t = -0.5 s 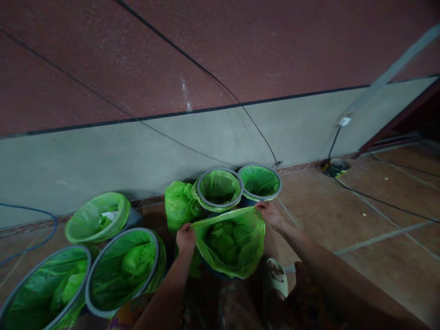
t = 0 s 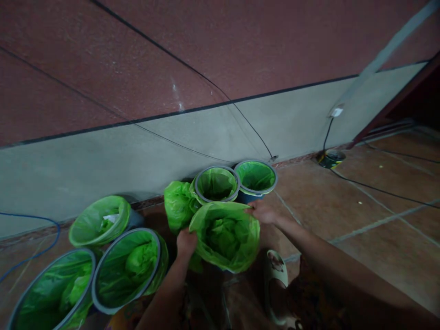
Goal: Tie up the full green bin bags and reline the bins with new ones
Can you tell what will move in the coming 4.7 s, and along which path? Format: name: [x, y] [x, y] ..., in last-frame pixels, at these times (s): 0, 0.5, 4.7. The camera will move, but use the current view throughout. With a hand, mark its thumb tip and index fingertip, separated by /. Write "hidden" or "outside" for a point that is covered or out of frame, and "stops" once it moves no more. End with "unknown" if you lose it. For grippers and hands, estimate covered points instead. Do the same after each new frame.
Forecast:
full green drawstring bin bag: [225, 237] [235, 241] [236, 233]
right hand: [246, 213]/[250, 217] [251, 227]/[255, 227] [263, 212]/[267, 215]

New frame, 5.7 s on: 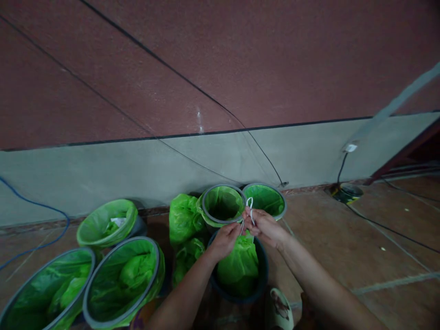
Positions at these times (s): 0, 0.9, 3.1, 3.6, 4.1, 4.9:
left hand: [241, 225]/[245, 233] [239, 232]/[240, 240] [236, 230]/[239, 235] [234, 224]/[237, 229] [228, 226]/[229, 231] [233, 238]/[234, 238]
right hand: [246, 206]/[245, 219] [236, 232]/[236, 238] unknown

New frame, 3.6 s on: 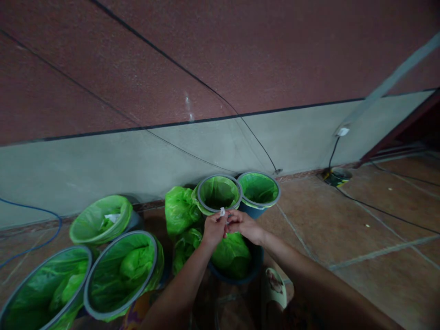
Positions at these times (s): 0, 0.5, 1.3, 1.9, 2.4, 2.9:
full green drawstring bin bag: [232, 254] [231, 254] [233, 251] [233, 250] [232, 254] [221, 246]
left hand: [229, 213]/[232, 217] [223, 216]/[225, 220] [228, 226]/[229, 226] [217, 229]/[219, 233] unknown
right hand: [229, 232]/[222, 220] [229, 224]/[223, 228] [229, 228]/[231, 224] [242, 228]/[236, 227] [230, 245]/[229, 240] [206, 209]/[200, 202]

